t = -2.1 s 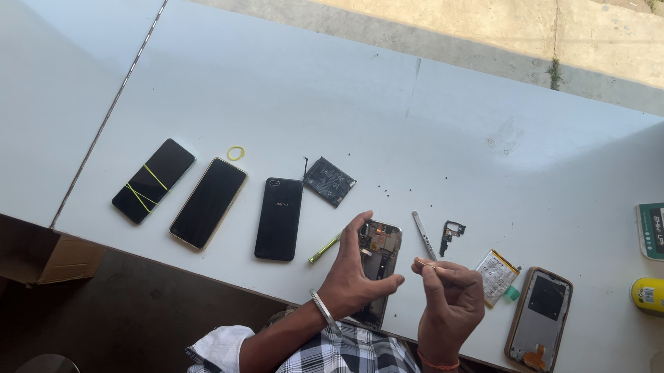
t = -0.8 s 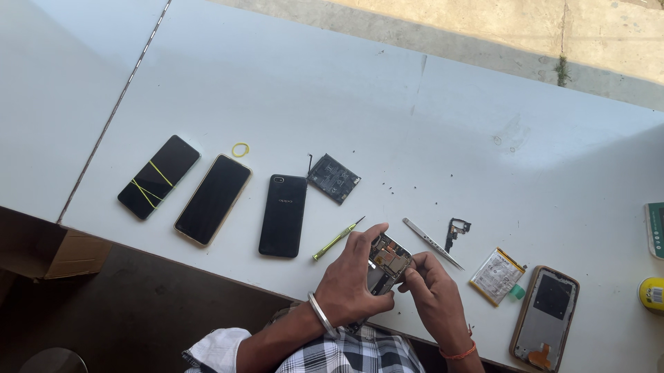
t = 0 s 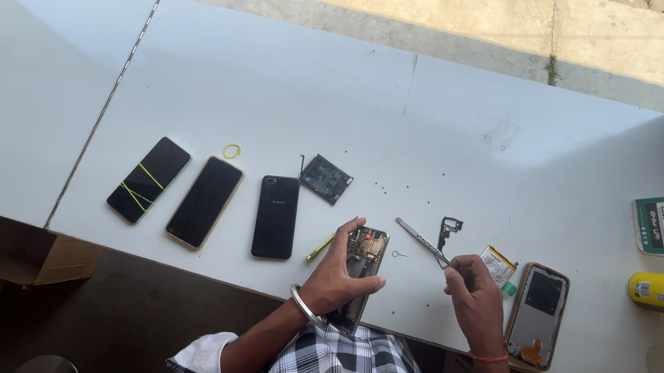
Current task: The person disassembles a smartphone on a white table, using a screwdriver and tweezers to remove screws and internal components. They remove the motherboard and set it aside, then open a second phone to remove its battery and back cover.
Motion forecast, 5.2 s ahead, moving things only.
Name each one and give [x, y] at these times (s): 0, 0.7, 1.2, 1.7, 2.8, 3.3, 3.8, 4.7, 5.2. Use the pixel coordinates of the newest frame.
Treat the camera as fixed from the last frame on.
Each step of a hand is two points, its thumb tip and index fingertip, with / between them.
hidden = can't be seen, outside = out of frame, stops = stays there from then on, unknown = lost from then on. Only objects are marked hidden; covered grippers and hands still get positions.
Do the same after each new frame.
opened smartphone chassis: [359, 278] [367, 278] [396, 287] [403, 287] [400, 296] [364, 278] [339, 255] [360, 270] [362, 285]
curved metal tweezers: hidden hidden hidden hidden [451, 275] [451, 275] [445, 283] [444, 281] [432, 299]
SIM card tray: [444, 263] [474, 239] stops
yellow-green screwdriver: [326, 243] [326, 243] [326, 243] [326, 243] [326, 243] [326, 243] [323, 234] [321, 224] [321, 224]
left hand: [381, 285]/[359, 220] [389, 281]/[368, 220] [396, 276]/[393, 231] [384, 263]/[391, 258] [386, 279]/[392, 270] [354, 256]/[355, 240] [324, 226]/[328, 218] [349, 235]/[358, 233] [358, 239]/[374, 245]
right hand: [451, 270]/[450, 271] [423, 269]/[421, 266] [409, 262]/[382, 266] [402, 269]/[413, 245] [400, 277]/[410, 271] [390, 279]/[391, 256] [454, 285]/[463, 273] [438, 275]/[461, 284] [440, 291]/[436, 291]

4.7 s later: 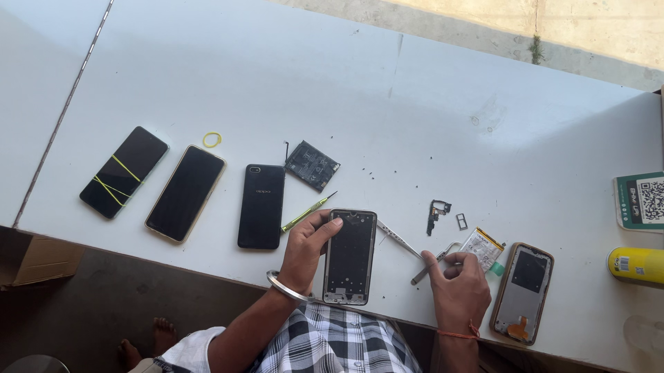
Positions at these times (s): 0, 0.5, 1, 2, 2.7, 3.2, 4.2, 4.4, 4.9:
opened smartphone chassis: [350, 257] [352, 272] [362, 287] [334, 268] [364, 274] [355, 277] [353, 276] [353, 276] [337, 267]
curved metal tweezers: [433, 264] [422, 282] [401, 287] [421, 277] [420, 248] [409, 259] [397, 262] [398, 261] [421, 254]
left hand: [338, 222]/[347, 220] [347, 226]/[363, 232] [397, 253]/[405, 252] [363, 217]/[356, 216] [371, 241]/[371, 215] [372, 237]/[364, 217] [365, 238]/[363, 217] [363, 239]/[360, 216] [322, 211]/[367, 202]
right hand: [427, 259]/[449, 266] [429, 274]/[425, 274] [408, 273]/[403, 275] [419, 269]/[416, 264] [405, 247]/[398, 232] [426, 247]/[402, 229] [396, 264]/[404, 243] [399, 264]/[398, 244] [423, 262]/[427, 243]

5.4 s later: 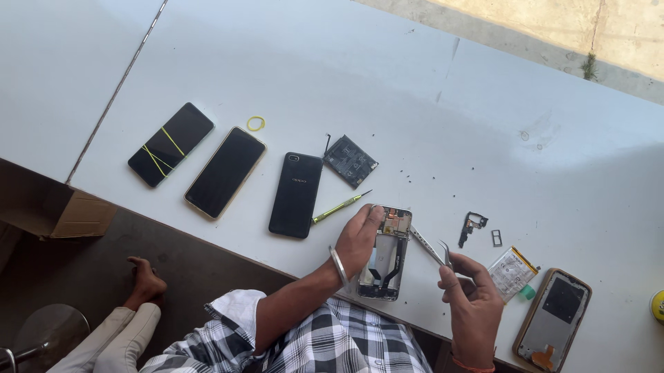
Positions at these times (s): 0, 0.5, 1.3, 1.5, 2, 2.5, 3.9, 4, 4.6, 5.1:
opened smartphone chassis: [385, 253] [360, 252] [381, 247] stops
phone motherboard: [394, 222] [370, 221] [392, 219] stops
curved metal tweezers: [449, 263] [401, 232] [425, 245] [426, 243] [425, 240] [427, 241] [420, 237] [421, 237] [441, 253] [460, 245]
straight metal tweezers: [426, 246] [430, 240] [452, 237] stops
left hand: [381, 206]/[391, 216] [354, 207]/[363, 205] [386, 300]/[370, 216] [380, 303]/[373, 220] stops
right hand: [440, 269]/[448, 257] [395, 231]/[402, 221] [415, 242]/[423, 231] [414, 237]/[421, 228] [414, 235]/[422, 226] [418, 235]/[425, 228] [416, 234]/[423, 234] [418, 234]/[424, 234] [446, 248]/[437, 246] [455, 248]/[462, 243]

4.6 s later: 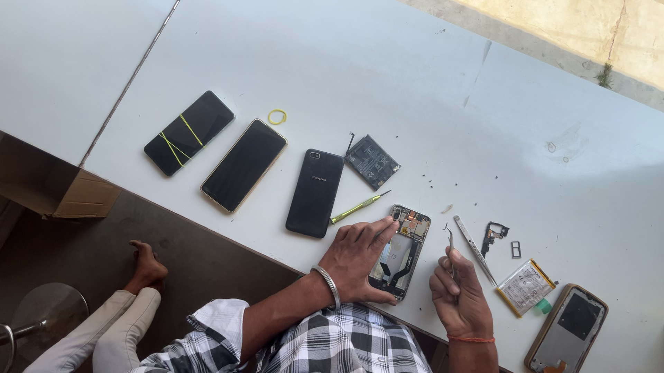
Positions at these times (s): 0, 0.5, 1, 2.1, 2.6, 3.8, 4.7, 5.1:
opened smartphone chassis: [398, 253] [396, 251] [397, 250] [409, 253] [410, 253] [412, 253] [405, 246] [404, 245]
curved metal tweezers: [452, 259] [473, 253] [460, 250] [416, 240] [406, 242] [449, 244] [435, 262] [435, 262]
left hand: [394, 306]/[392, 223] [391, 304]/[389, 222] [393, 304]/[390, 223] [381, 310]/[399, 262] [386, 299]/[396, 273] [391, 303]/[398, 272] [415, 273]/[399, 255] [406, 275]/[394, 260]
right hand: [457, 254]/[448, 251] [468, 255]/[475, 251] [456, 255]/[465, 250] [408, 235]/[418, 231] [399, 240]/[411, 236] [440, 244]/[452, 244] [429, 263]/[439, 262] [429, 260]/[439, 257]

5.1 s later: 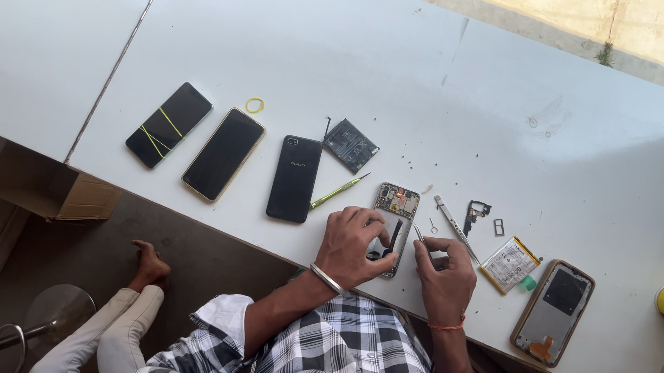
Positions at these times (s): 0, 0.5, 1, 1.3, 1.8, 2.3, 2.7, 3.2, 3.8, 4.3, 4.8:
curved metal tweezers: [423, 246] [423, 243] [424, 247] [433, 239] [426, 235] [421, 233] [422, 233] [424, 233] [424, 233] [417, 232] [424, 229]
left hand: [393, 259]/[381, 245] [391, 279]/[387, 254] [391, 281]/[381, 261] stops
right hand: [418, 244]/[427, 241] [420, 245]/[428, 244] [421, 249]/[428, 246] [425, 237]/[435, 227] [418, 232]/[427, 224] [414, 231]/[422, 227] [414, 231]/[421, 228] [414, 233]/[425, 224] [416, 232]/[424, 225] [413, 236]/[421, 233] [422, 231]/[430, 229]

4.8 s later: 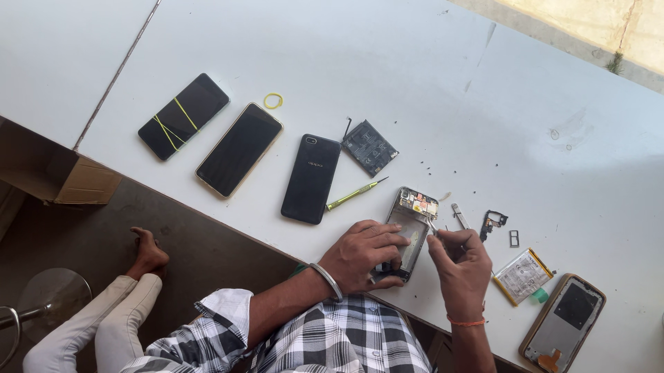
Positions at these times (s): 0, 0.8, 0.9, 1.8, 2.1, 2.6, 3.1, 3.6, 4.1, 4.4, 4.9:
phone motherboard: [418, 204] [417, 204] [418, 204] [456, 232] [444, 242] [441, 243] [443, 244] [438, 243] stops
curved metal tweezers: [435, 234] [442, 224] [440, 225] [474, 255] [482, 255] [484, 262] [484, 258] [480, 260] stops
left hand: [401, 286]/[389, 265] [402, 287]/[390, 266] [401, 286]/[389, 266] [420, 254]/[423, 226] [414, 235]/[421, 225] [413, 232]/[416, 219] [419, 237]/[428, 222] [414, 233]/[424, 221] stops
right hand: [433, 236]/[440, 234] [422, 220]/[435, 207] [427, 222]/[434, 208] [445, 250]/[441, 248] [461, 252]/[453, 248] [463, 257]/[454, 259] [460, 255]/[453, 253] [453, 256]/[450, 257] stops

